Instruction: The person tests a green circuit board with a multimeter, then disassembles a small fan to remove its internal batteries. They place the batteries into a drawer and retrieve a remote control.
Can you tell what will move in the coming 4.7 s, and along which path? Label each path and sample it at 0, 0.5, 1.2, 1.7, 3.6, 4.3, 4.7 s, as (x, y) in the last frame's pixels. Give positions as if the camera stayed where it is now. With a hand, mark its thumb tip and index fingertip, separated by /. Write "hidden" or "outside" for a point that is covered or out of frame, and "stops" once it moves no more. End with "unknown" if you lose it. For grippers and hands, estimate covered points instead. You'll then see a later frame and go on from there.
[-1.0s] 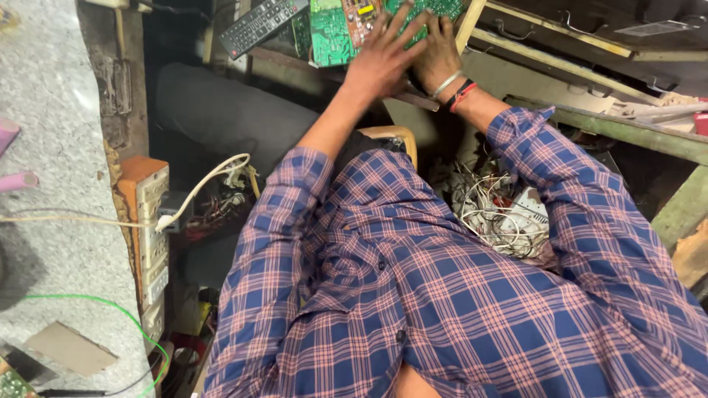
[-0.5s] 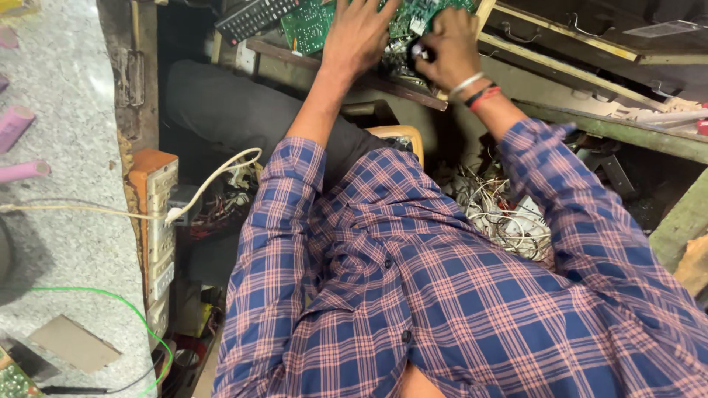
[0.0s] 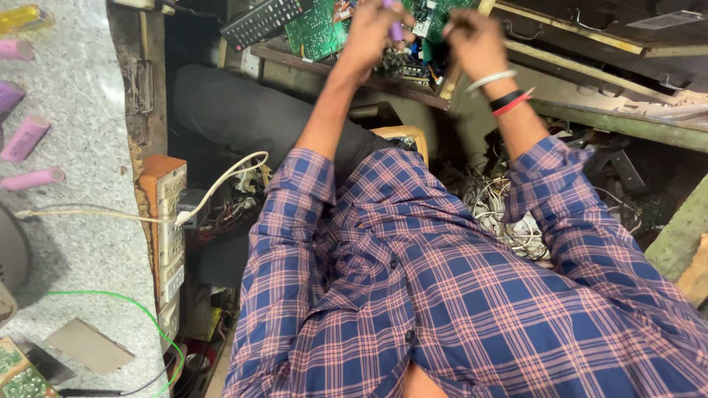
purple cylindrical battery: (406, 31) (383, 4) (421, 0) hidden hidden (391, 38) (371, 22)
blue cylindrical battery: hidden hidden hidden hidden (417, 34) (435, 19) (410, 10)
large green circuit board: (319, 30) (319, 30) (325, 19) (331, 23) hidden (340, 4) (340, 4)
right hand: (427, 19)/outside (413, 29)/outside (380, 46)/outside (432, 23)/outside (405, 34)/(414, 17) outside/(428, 14) (438, 32)/(439, 7)

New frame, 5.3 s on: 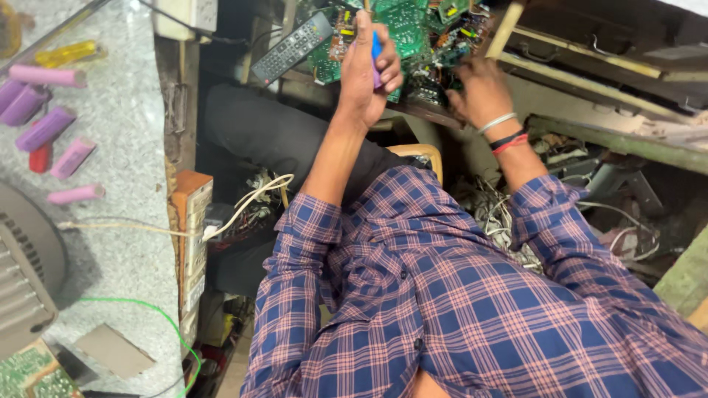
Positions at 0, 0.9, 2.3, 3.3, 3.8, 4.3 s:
purple cylindrical battery: (375, 75) (256, 49) (277, 74) (267, 66) hidden hidden
large green circuit board: (394, 27) (394, 27) (394, 27) (394, 27) (375, 93) (390, 68)
wooden drawer of circuit boards: (393, 46) (389, 57) (389, 67) (392, 65) (381, 78) (381, 78)
small brown circuit board: (344, 33) (344, 33) (344, 33) (344, 33) (343, 53) hidden
left hand: (371, 9)/(390, 27) (274, 23)/(258, 34) (300, 86)/(282, 72) (301, 59)/(278, 53) (372, 87)/(375, 22) unknown
right hand: (444, 96)/(452, 65) (439, 99)/(445, 94) (442, 122)/(451, 120) (451, 82)/(501, 35) unknown

